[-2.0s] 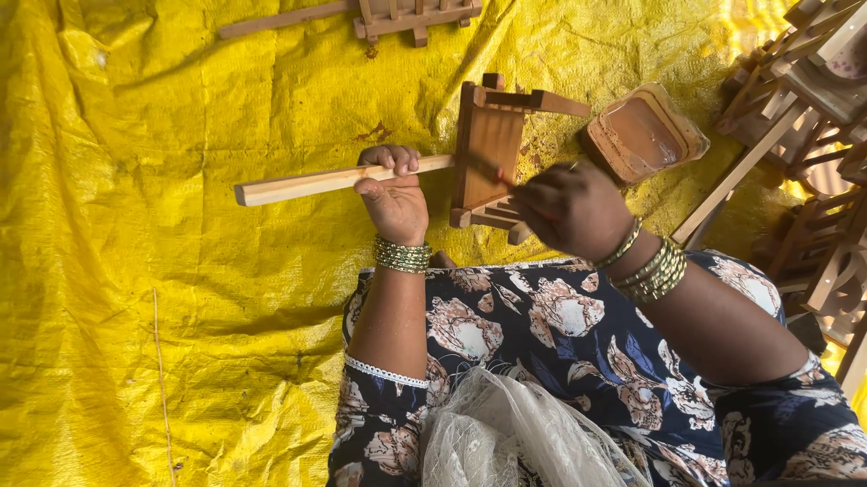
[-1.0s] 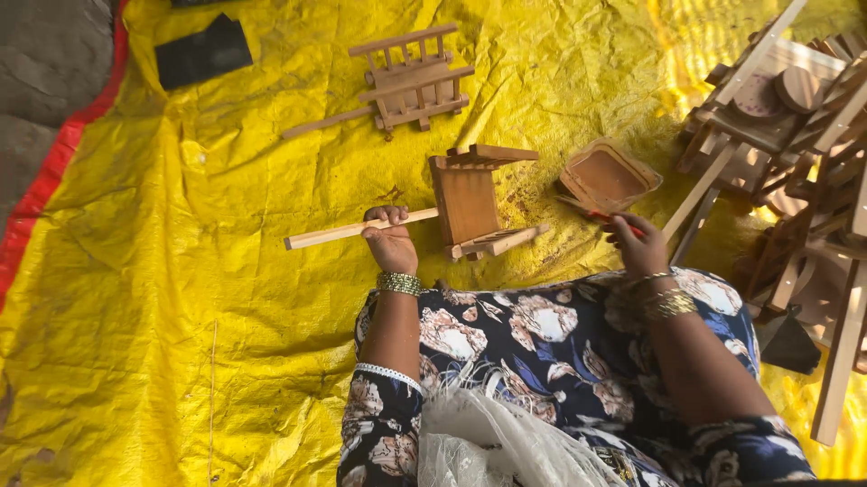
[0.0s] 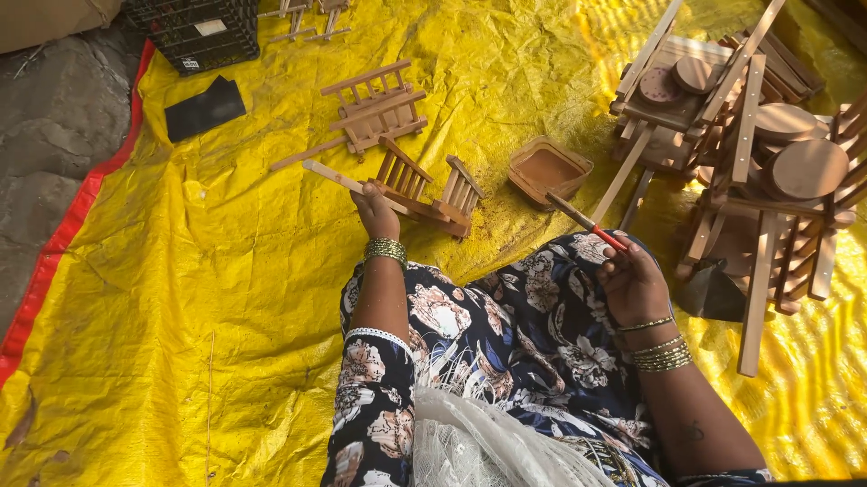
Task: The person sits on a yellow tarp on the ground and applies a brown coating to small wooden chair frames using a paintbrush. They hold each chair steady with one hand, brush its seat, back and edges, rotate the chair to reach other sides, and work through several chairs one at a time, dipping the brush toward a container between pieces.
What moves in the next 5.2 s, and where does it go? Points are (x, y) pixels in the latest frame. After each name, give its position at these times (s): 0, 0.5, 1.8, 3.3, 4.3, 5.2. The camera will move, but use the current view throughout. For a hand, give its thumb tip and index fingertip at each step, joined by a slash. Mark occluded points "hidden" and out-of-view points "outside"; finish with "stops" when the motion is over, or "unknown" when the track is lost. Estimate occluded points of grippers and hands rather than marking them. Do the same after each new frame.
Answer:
small wooden frame with slatted sides and long pole: (423, 207) (430, 201) (409, 194) (416, 189) stops
paintbrush with red-orange handle: (593, 229) (572, 234) (581, 177) (595, 191) (599, 193) (527, 191)
left hand: (361, 175)/(365, 171) (386, 169)/(388, 169) (331, 218)/(353, 228) (354, 206)/(361, 223) (358, 207)/(363, 223) (362, 197)/(364, 206)
right hand: (635, 245)/(619, 238) (610, 244)/(596, 240) (589, 171)/(593, 174) (606, 185)/(606, 185) (614, 187)/(614, 187) (563, 194)/(550, 195)

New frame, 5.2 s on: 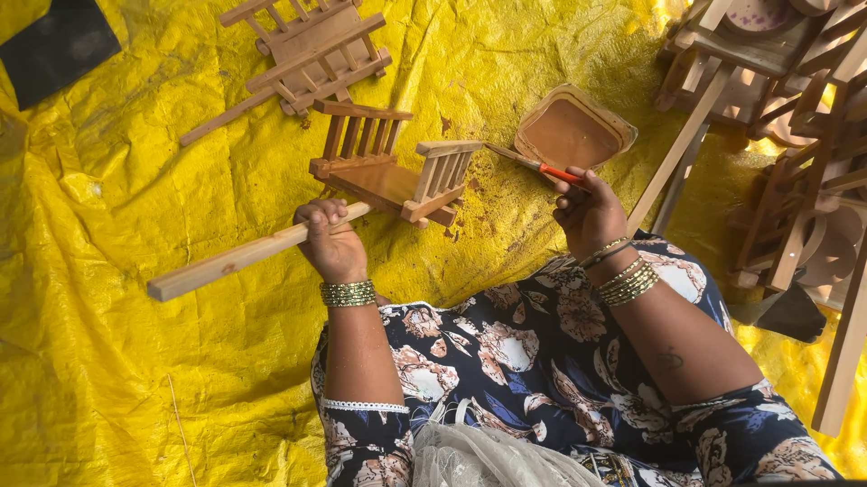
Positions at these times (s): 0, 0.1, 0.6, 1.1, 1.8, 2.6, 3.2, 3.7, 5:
small wooden frame with slatted sides and long pole: (383, 183) (387, 182) (381, 203) (396, 251) (404, 249) (412, 246) (411, 266) (385, 283) (366, 271)
paintbrush with red-orange handle: (540, 166) (545, 163) (562, 159) (455, 243) (407, 253) (428, 243) (409, 257) (445, 268) (442, 307)
left hand: (317, 215)/(322, 222) (319, 211)/(325, 216) (254, 306)/(218, 241) (259, 271)/(293, 195) (261, 210)/(260, 100) (284, 198)/(243, 94) (270, 260)/(233, 135) (267, 461)/(242, 334) outside/(280, 416)
right hand: (591, 172)/(572, 171) (597, 170)/(579, 169) (607, 170)/(591, 169) (514, 252)/(485, 239) (451, 270)/(432, 259) (448, 257)/(437, 245) (443, 286)/(429, 263) (491, 247)/(469, 255) (470, 294)/(469, 303)

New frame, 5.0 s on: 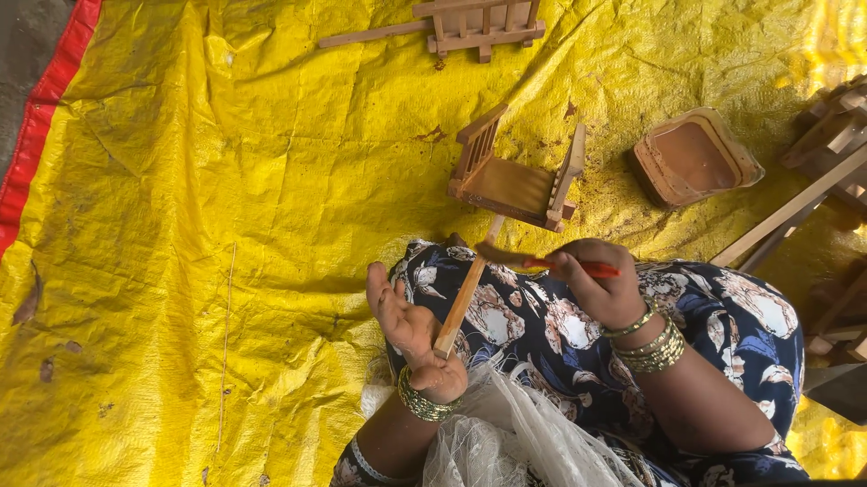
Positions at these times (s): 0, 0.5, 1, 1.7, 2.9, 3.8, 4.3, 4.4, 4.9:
small wooden frame with slatted sides and long pole: (512, 188) (513, 186) (515, 186) (518, 193) (524, 198) (536, 202) (541, 205) stops
paintbrush with red-orange handle: (530, 262) (549, 233) (530, 232) (523, 352) (535, 307) (558, 250) (600, 233) (602, 232) (608, 230)
left hand: (410, 388)/(383, 288) (410, 385)/(394, 280) (413, 377)/(401, 276) (409, 383)/(344, 290) (409, 363)/(340, 276) (424, 338)/(366, 249) (419, 336)/(386, 262) (420, 331)/(390, 257) (413, 325)/(396, 255)
right hand: (563, 258)/(556, 268) (551, 229)/(548, 230) (560, 217)/(548, 220) (582, 352)/(563, 359) (561, 333)/(551, 322) (579, 268)/(568, 253) (636, 254)/(618, 239) (637, 254)/(620, 238) (646, 253)/(630, 238)

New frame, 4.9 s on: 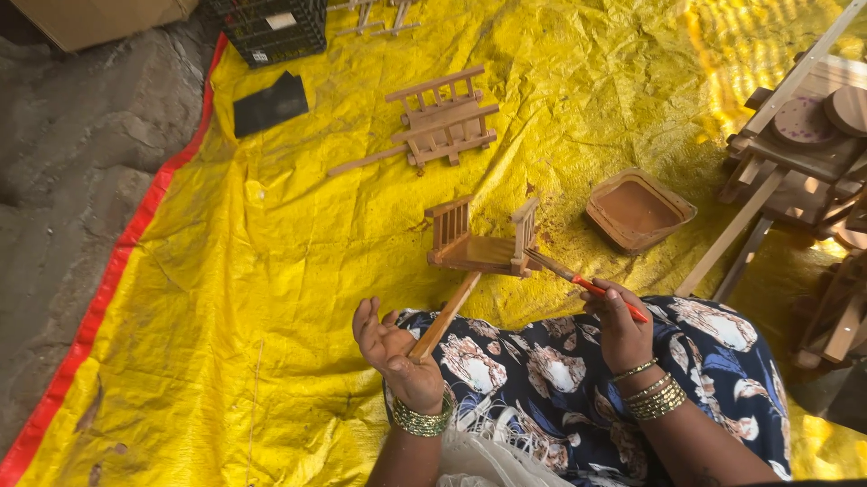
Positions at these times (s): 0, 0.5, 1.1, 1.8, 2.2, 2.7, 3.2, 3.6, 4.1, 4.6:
small wooden frame with slatted sides and long pole: (482, 253) (485, 252) (487, 247) (512, 215) (535, 198) (545, 199) (509, 184) (495, 179) (490, 191) (489, 206)
paintbrush with red-orange handle: (576, 279) (609, 263) (667, 179) (658, 220) (659, 214) (655, 237) (654, 236) (663, 227) (602, 200) (422, 255)
left hand: (388, 363)/(373, 310) (451, 357)/(437, 329) (465, 322)/(450, 307) (433, 191)/(432, 174) (508, 109)/(510, 87) (488, 67)/(477, 55) (406, 67)/(387, 66) (383, 89)/(363, 92) (362, 162)/(345, 137) (358, 211)/(345, 207)
right hand: (613, 293)/(597, 283) (647, 279)/(631, 268) (702, 188)/(685, 189) (653, 215)/(656, 217) (667, 211)/(668, 213) (648, 229)/(650, 232) (653, 229)/(653, 232) (657, 221)/(660, 222) (640, 213)/(618, 206) (445, 294)/(438, 265)

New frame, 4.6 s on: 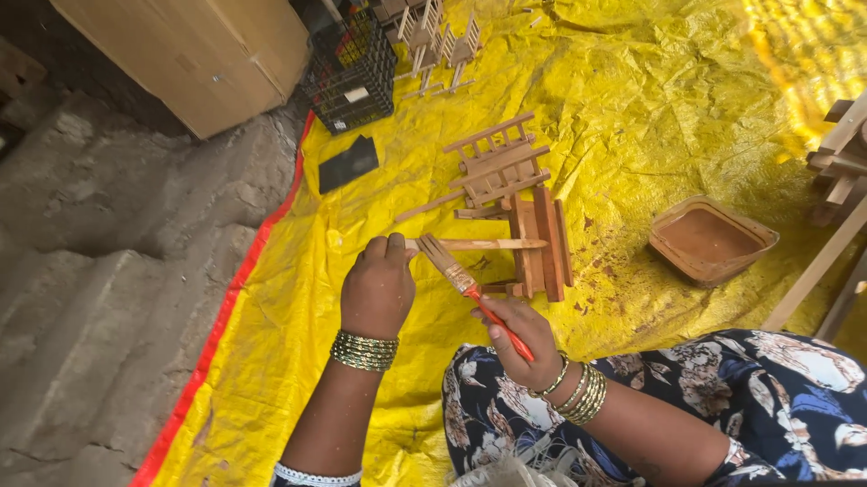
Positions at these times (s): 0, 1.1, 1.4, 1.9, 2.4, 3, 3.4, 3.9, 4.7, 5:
small wooden frame with slatted sides and long pole: (532, 243) (507, 243) (506, 244) (509, 249) (495, 251) (471, 263) (467, 269) stops
paintbrush with red-orange handle: (471, 291) (512, 299) (516, 303) (529, 296) (533, 294) (488, 358) (479, 344) (484, 334) (480, 372) (489, 382)
left hand: (412, 253)/(401, 250) (414, 305)/(403, 294) (411, 321)/(397, 308) (398, 361)/(389, 350) (404, 363)/(397, 350) (413, 356)/(396, 350) (417, 361)/(400, 355) (403, 365)/(397, 353) (404, 359)/(396, 348) (408, 359)/(401, 346)
right hand: (494, 327)/(487, 300) (542, 319)/(526, 306) (550, 320)/(534, 311) (549, 310)/(539, 300) (549, 298)/(537, 296) (531, 388)/(512, 366) (514, 368)/(494, 349) (511, 360)/(497, 343) (510, 400)/(495, 382) (526, 416)/(504, 391)

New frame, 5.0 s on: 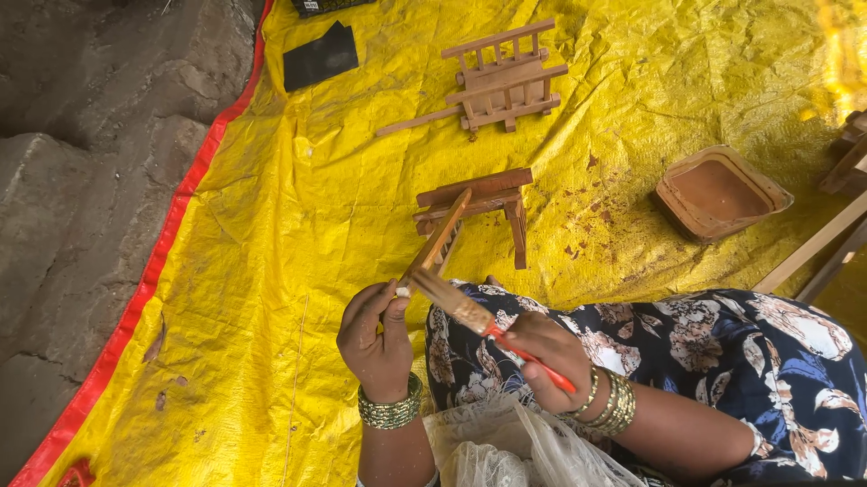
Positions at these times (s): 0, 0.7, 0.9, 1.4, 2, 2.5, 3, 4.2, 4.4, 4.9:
small wooden frame with slatted sides and long pole: (471, 203) (473, 209) (473, 207) (472, 210) (473, 210) (477, 212) (477, 203) (673, 244) (666, 247) (634, 232)
paintbrush with red-orange handle: (492, 330) (495, 295) (474, 303) (476, 301) (460, 338) (478, 266) (489, 233) (603, 243) (629, 239) (560, 277)
left hand: (401, 298)/(392, 283) (402, 299)/(394, 287) (402, 295)/(395, 284) (405, 296)/(396, 283) (405, 301)/(395, 288) (427, 321)/(400, 303) (399, 280)/(379, 269) (559, 227)/(570, 194) (565, 231)/(566, 207) (495, 222)/(487, 209)
right hand: (529, 367)/(507, 340) (523, 329)/(511, 304) (500, 340)/(488, 312) (498, 350)/(497, 303) (490, 381)/(478, 346) (492, 303)/(487, 270) (498, 261)/(492, 237) (616, 300)/(620, 256) (641, 295)/(645, 252) (567, 324)/(570, 288)

